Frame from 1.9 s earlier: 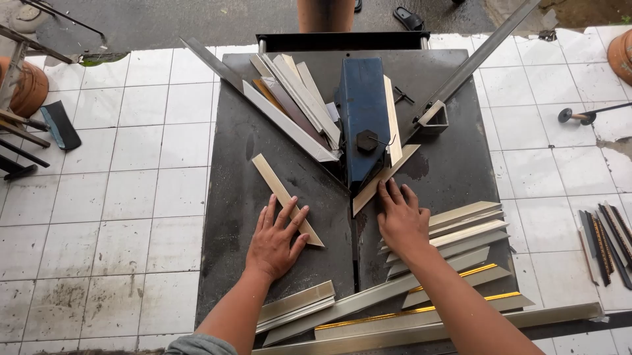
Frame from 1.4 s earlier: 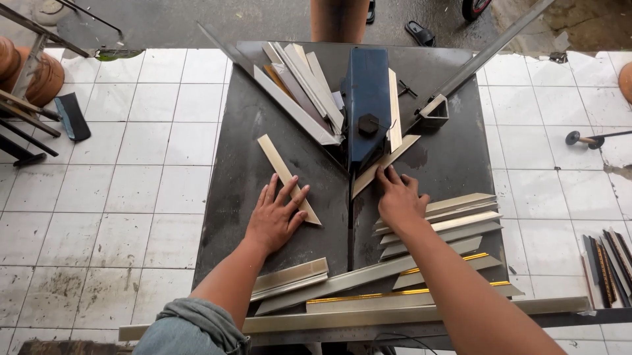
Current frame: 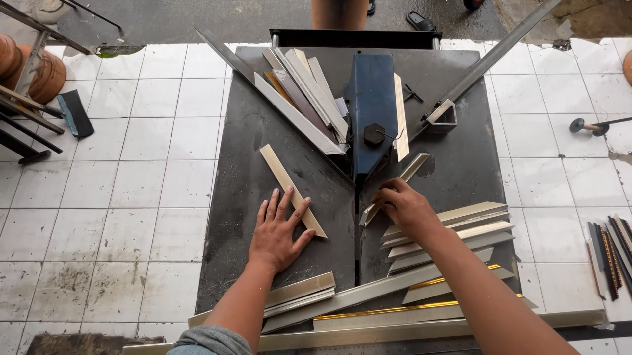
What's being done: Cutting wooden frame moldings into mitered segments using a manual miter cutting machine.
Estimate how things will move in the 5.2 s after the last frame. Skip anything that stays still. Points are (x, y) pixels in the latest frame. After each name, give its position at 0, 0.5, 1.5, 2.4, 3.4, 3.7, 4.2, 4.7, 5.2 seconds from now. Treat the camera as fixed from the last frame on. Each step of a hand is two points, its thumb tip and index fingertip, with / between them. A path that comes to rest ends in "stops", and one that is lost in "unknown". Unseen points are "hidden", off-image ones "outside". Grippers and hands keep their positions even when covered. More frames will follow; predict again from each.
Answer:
short beige mitered molding: (394, 188) (393, 179) (391, 174) (390, 174) (389, 168) (391, 180) (396, 193) (394, 187) (392, 178)
right hand: (384, 204)/(375, 197) (380, 205)/(386, 183) (373, 199)/(383, 176) (375, 199)/(382, 177) (383, 198)/(380, 170) (387, 202)/(386, 184) (388, 204)/(378, 192) (384, 203)/(378, 198) (381, 193)/(396, 172)

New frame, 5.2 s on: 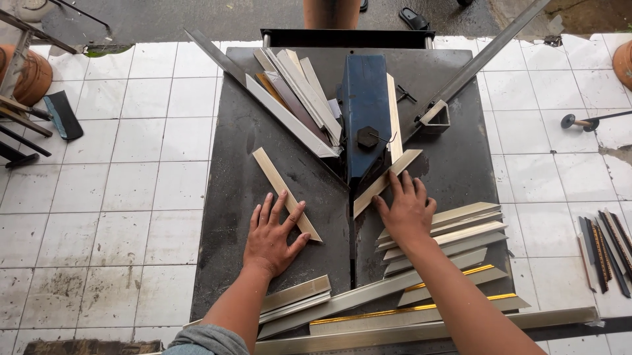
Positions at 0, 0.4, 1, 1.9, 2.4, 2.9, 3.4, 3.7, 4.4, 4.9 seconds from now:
short beige mitered molding: (387, 181) (385, 176) (385, 176) (388, 154) (385, 174) (386, 177) (390, 193) (386, 187) (382, 179) (386, 174)
short beige mitered molding: (286, 194) (286, 194) (286, 194) (294, 170) (289, 189) stops
right hand: (377, 197)/(392, 175) (377, 187)/(391, 169) (376, 187)/(391, 169) (380, 167)/(393, 147) (377, 186)/(390, 166) (379, 193)/(385, 186) (370, 210)/(365, 199) (375, 210)/(367, 202) (372, 193)/(389, 171) (374, 186)/(393, 164)

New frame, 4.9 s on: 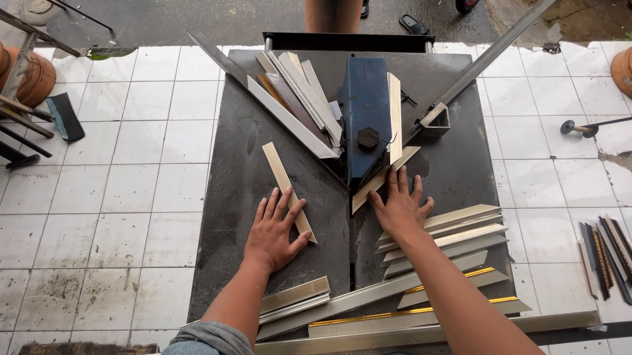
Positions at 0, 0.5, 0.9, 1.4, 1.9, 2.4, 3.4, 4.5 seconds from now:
short beige mitered molding: (385, 178) (385, 178) (385, 178) (384, 146) (384, 175) (384, 178) (382, 154) (390, 176)
left hand: (311, 233)/(305, 200) (311, 232)/(305, 201) (311, 232)/(305, 200) (312, 197)/(307, 168) (310, 229)/(307, 198) (310, 232)/(306, 200) (310, 205)/(308, 173) (408, 218)/(401, 192)
right hand: (373, 191)/(392, 168) (372, 192)/(393, 168) (371, 191)/(393, 168) (370, 159)/(391, 136) (371, 188)/(393, 166) (372, 192)/(393, 169) (370, 167)/(391, 145) (419, 173)/(403, 167)

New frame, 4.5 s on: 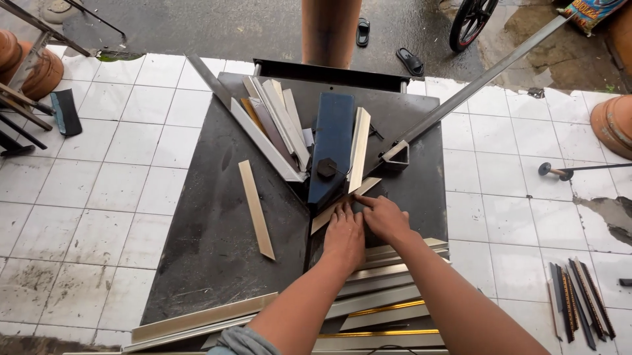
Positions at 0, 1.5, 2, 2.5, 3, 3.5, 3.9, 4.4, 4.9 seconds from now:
black sliding stop block with beige top: (396, 156) (398, 154) (396, 156) (395, 158) (388, 165) (380, 165) stops
left hand: (358, 244)/(354, 220) (378, 229)/(359, 230) (381, 230)/(359, 229) (379, 230)/(358, 228) (380, 230)/(359, 229) (377, 230)/(356, 229) stops
right hand: (368, 204)/(358, 196) (396, 137)/(400, 132) (394, 137)/(394, 136) (390, 139)/(396, 132) (387, 138)/(382, 133) (373, 155)/(375, 152) (366, 159)/(376, 158) (370, 158)/(382, 162) (370, 159)/(374, 162)

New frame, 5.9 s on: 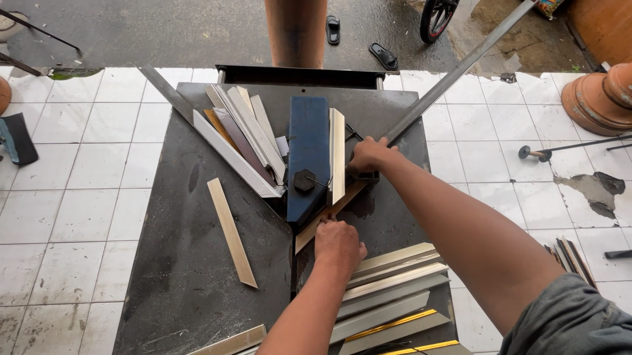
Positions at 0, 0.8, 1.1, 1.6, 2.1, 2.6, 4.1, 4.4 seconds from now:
short beige mitered molding: (331, 214) (332, 214) (331, 214) (331, 214) (330, 214) (315, 226) (196, 338) (172, 338)
left hand: (359, 248)/(344, 248) (362, 246)/(344, 246) (362, 246)/(344, 245) (361, 245)/(341, 245) (364, 241)/(344, 242) (320, 255)/(364, 259) (174, 333)/(184, 325) (157, 323)/(165, 296)
right hand: (345, 168)/(361, 164) (361, 151)/(379, 151) (362, 153)/(376, 153) (364, 154)/(377, 157) (366, 150)/(375, 146) (346, 259)/(334, 243) (265, 324)/(265, 304) (237, 302)/(252, 288)

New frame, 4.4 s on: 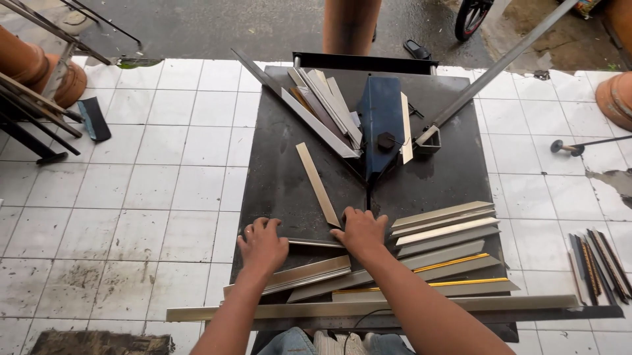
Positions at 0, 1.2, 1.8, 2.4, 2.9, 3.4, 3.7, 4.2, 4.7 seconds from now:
short beige mitered molding: (318, 185) (344, 170) (347, 171) (348, 156) (348, 159) (344, 173) (332, 197) (367, 202) (367, 198)
small triangular molding offcut: hidden hidden hidden (383, 177) (383, 177) (387, 196) (401, 211) stops
left hand: (279, 240)/(279, 224) (345, 207)/(351, 175) (352, 210)/(355, 177) (345, 189)/(356, 161) (349, 195)/(357, 165) (348, 213)/(356, 181) (346, 210)/(350, 195) (378, 200)/(384, 192) (380, 198)/(387, 184)
right hand: (337, 230)/(347, 221) (423, 208)/(406, 193) (425, 208)/(408, 191) (425, 192)/(408, 174) (421, 196)/(408, 179) (385, 205)/(393, 202) (408, 213)/(402, 201) (402, 191)/(406, 182) (414, 174)/(415, 182)

